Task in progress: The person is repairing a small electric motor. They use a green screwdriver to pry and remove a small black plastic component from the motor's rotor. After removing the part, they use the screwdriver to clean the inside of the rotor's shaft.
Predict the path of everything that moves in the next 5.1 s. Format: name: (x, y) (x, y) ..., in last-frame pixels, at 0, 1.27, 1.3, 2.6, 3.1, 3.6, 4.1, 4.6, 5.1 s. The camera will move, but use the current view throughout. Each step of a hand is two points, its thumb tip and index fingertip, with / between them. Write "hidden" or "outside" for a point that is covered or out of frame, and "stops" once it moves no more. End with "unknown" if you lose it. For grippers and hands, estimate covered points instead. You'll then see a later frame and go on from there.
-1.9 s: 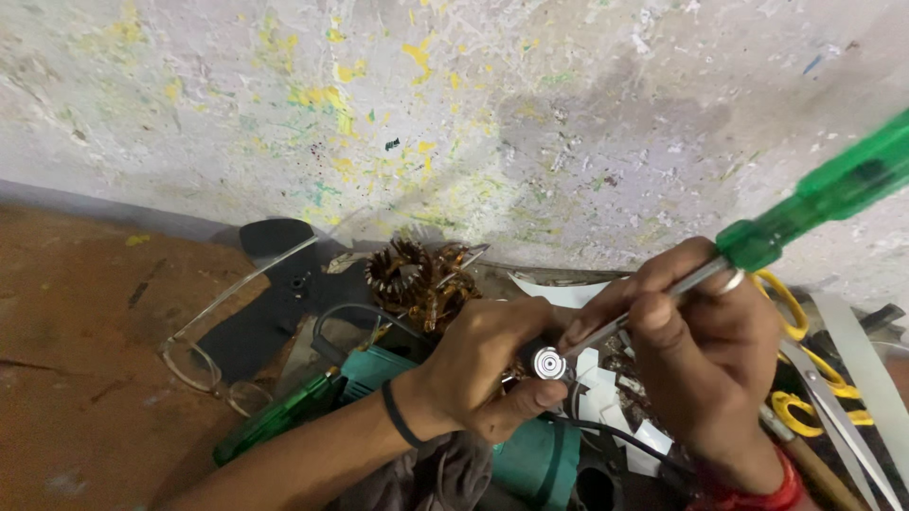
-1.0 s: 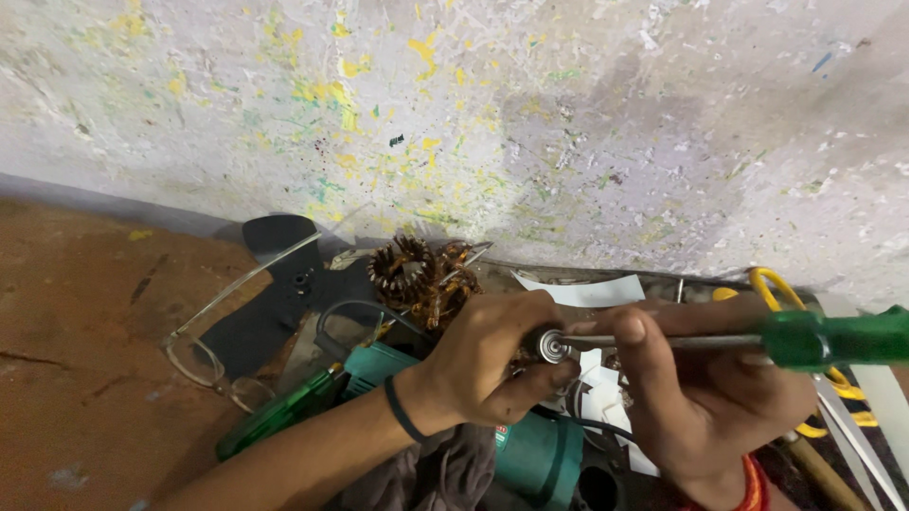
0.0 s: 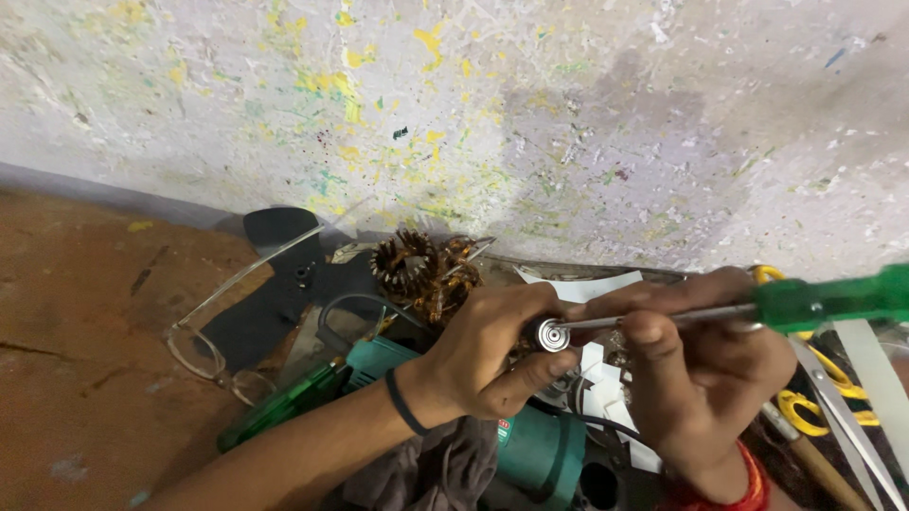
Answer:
green-handled screwdriver: (767, 307) (733, 248) (732, 247) (733, 260) (741, 269) (732, 282) (737, 269) (749, 261) (749, 264)
motor rotor with bearing: (544, 336) (544, 349) (544, 349) (545, 347) (549, 353) (549, 357) stops
left hand: (573, 363)/(568, 320) (567, 378)/(560, 349) (566, 378)/(563, 349) (523, 346)/(552, 341) (530, 351)/(571, 340) (529, 356)/(568, 352) stops
right hand: (643, 314)/(649, 308) (635, 296)/(632, 294) (636, 292)/(633, 291) (626, 312)/(623, 299) (633, 318)/(630, 305) (626, 344)/(620, 333) (637, 327)/(630, 320) (644, 308)/(639, 311) (640, 315)/(637, 315)

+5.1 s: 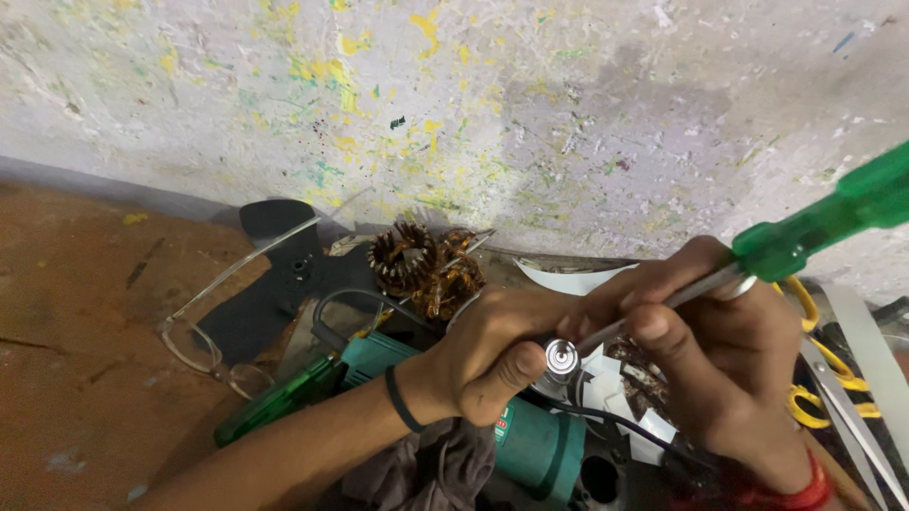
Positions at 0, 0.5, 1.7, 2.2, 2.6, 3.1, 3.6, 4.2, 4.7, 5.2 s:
green-handled screwdriver: (757, 255) (745, 253) (790, 338) (778, 327) (790, 362) (782, 441) (774, 437) (785, 427) (813, 407) (821, 390)
motor rotor with bearing: (554, 356) (555, 356) (552, 343) (551, 343) (552, 343) (551, 340) (554, 324) (554, 324) (557, 333) (561, 338)
left hand: (531, 350)/(565, 350) (531, 348)/(565, 351) (542, 358)/(562, 335) (542, 362)/(554, 339) (545, 364)/(572, 331) (543, 360)/(555, 337) (563, 345)/(558, 326) (555, 348)/(565, 326) (566, 361)/(554, 334) (568, 363)/(546, 336)
right hand: (643, 308)/(640, 308) (633, 313)/(631, 316) (619, 341)/(606, 327) (611, 339)/(609, 328) (606, 331)/(621, 342) (601, 359)/(623, 360) (598, 329)/(617, 346) (603, 356)/(624, 352) (637, 351)/(644, 349) (648, 358)/(653, 359)

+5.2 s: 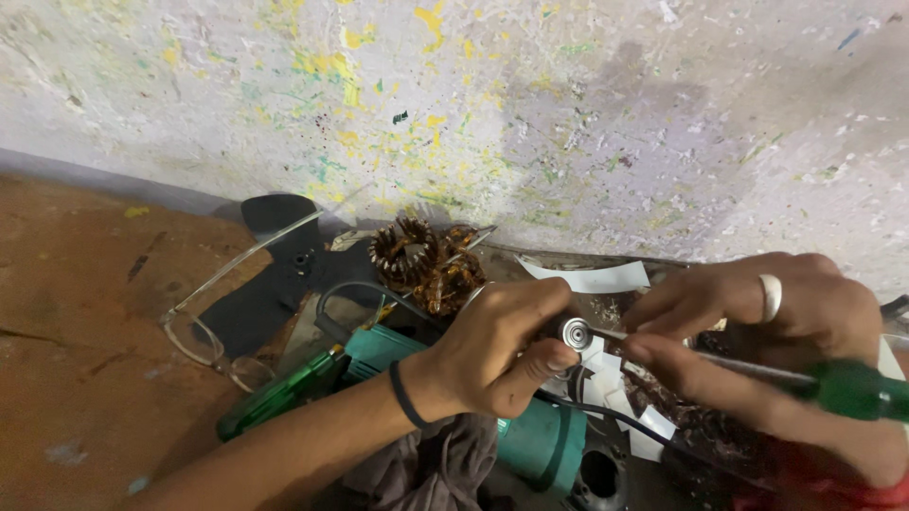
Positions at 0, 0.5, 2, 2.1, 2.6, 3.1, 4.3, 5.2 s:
green-handled screwdriver: (827, 385) (834, 361) (810, 383) (809, 380) (801, 364) (813, 387) (864, 378) (639, 322)
motor rotor with bearing: (567, 334) (569, 337) (565, 319) (565, 319) (566, 333) (573, 346) (564, 343) (553, 346)
left hand: (574, 358)/(551, 333) (585, 366)/(564, 332) (584, 346)/(579, 313) (580, 344)/(581, 310) (554, 351)/(588, 326) (561, 365)/(596, 336) (553, 356)/(573, 340) (569, 344)/(555, 347)
right hand: (653, 354)/(658, 355) (654, 330)/(647, 338) (634, 343)/(623, 332) (640, 343)/(627, 331) (633, 341)/(632, 336) (633, 367)/(650, 369) (671, 340)/(677, 353) (637, 335)/(648, 319)

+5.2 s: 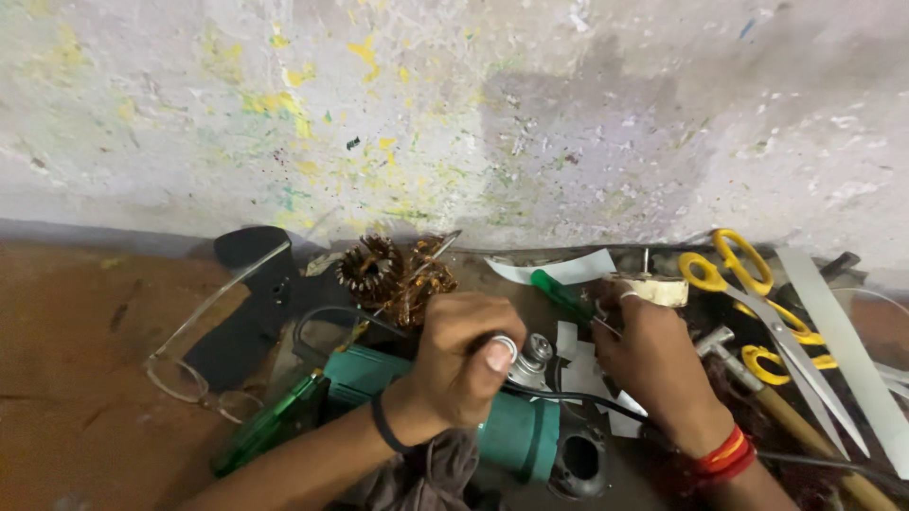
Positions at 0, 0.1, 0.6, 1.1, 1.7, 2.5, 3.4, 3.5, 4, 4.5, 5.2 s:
green-handled screwdriver: (587, 312) (586, 308) (569, 321) stops
motor rotor with bearing: (496, 351) (498, 345) (494, 348) (492, 353) (475, 311) (466, 287) (507, 352) (503, 351) (503, 351) (509, 355) (513, 350)
grey-brown cloth rag: (426, 476) (426, 476) (426, 476) (426, 476) (426, 476) (426, 476) (547, 449) (525, 454) (505, 461) (538, 460) (516, 460)
left hand: (501, 349)/(504, 349) (513, 343)/(504, 352) (504, 346)/(502, 355) (540, 348)/(505, 357) (530, 292)/(508, 282) (516, 276)/(490, 261) (538, 355)/(549, 345) (542, 359)/(554, 345) (542, 366)/(551, 355) (547, 363)/(557, 351) (551, 365)/(541, 344)
right hand: (596, 322)/(605, 306) (597, 325)/(605, 310) (565, 351)/(558, 329) (561, 365)/(555, 345) (591, 349)/(561, 343) (564, 395)/(539, 369) (611, 395)/(621, 378) (570, 422)/(587, 361) (553, 387)/(567, 361) (597, 395)/(628, 357) (561, 375)/(576, 350)

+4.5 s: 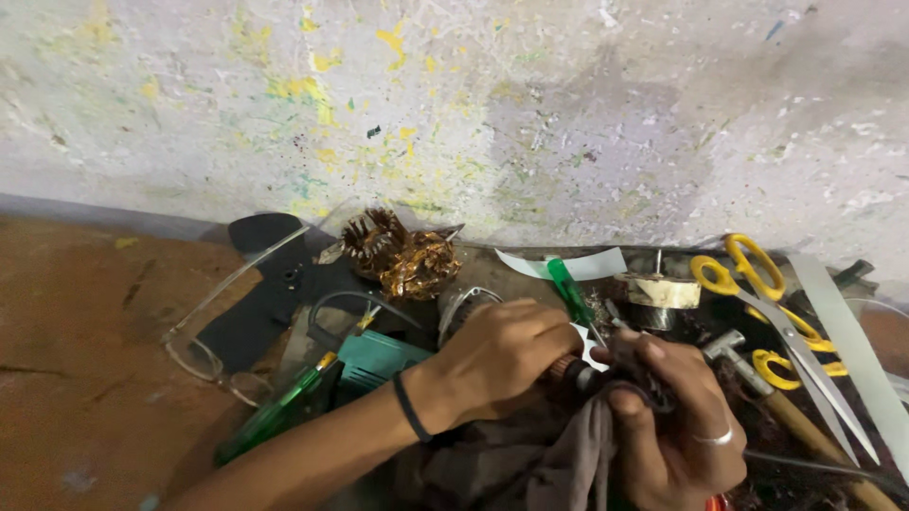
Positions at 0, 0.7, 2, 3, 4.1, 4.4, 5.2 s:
motor rotor with bearing: (523, 345) (527, 339) (506, 296) (524, 293) (527, 308) (525, 286) (523, 278)
grey-brown cloth rag: (551, 447) (524, 450) (476, 484) (450, 476) stops
small black cap: hidden hidden (575, 360) hidden (551, 295) (547, 268) (535, 259)
left hand: (561, 354)/(570, 342) (565, 356)/(556, 335) (551, 287)/(544, 275) (549, 301)/(546, 268) (561, 321)/(539, 305) (560, 299)/(553, 266) (556, 289)/(544, 221)
right hand: (615, 384)/(646, 348) (573, 367)/(589, 343) outside/(503, 447) (585, 338)/(584, 314) (563, 324)/(541, 274) (566, 265)/(542, 250) (553, 247)/(560, 224)

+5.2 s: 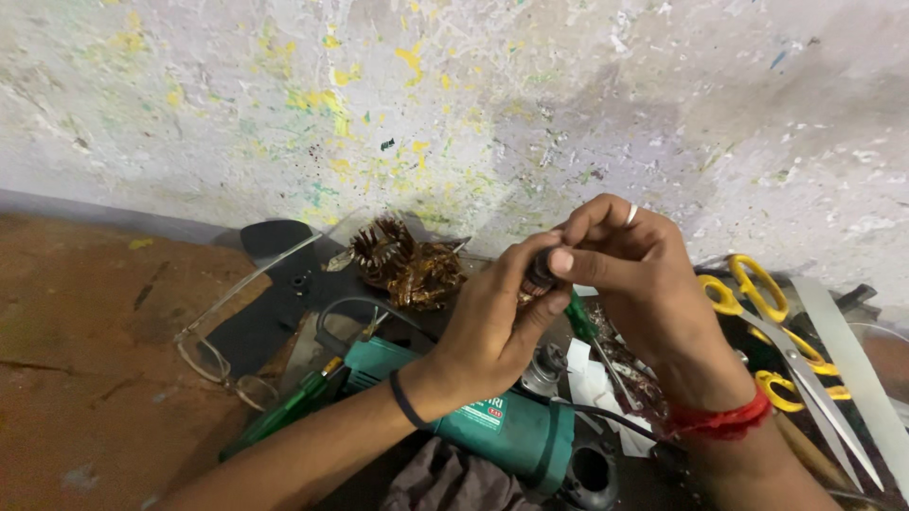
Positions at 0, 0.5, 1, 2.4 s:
motor rotor with bearing: (533, 285) (540, 296) (532, 300) (509, 325)
small black cap: (545, 267) (556, 277) (547, 279) (522, 289)
left hand: (564, 298)/(555, 231) (571, 308)/(564, 225) (556, 310)/(564, 231) (508, 265)/(541, 253)
right hand: (563, 257)/(569, 235) (563, 265)/(606, 254) (563, 253)/(576, 255) (538, 260)/(501, 252)

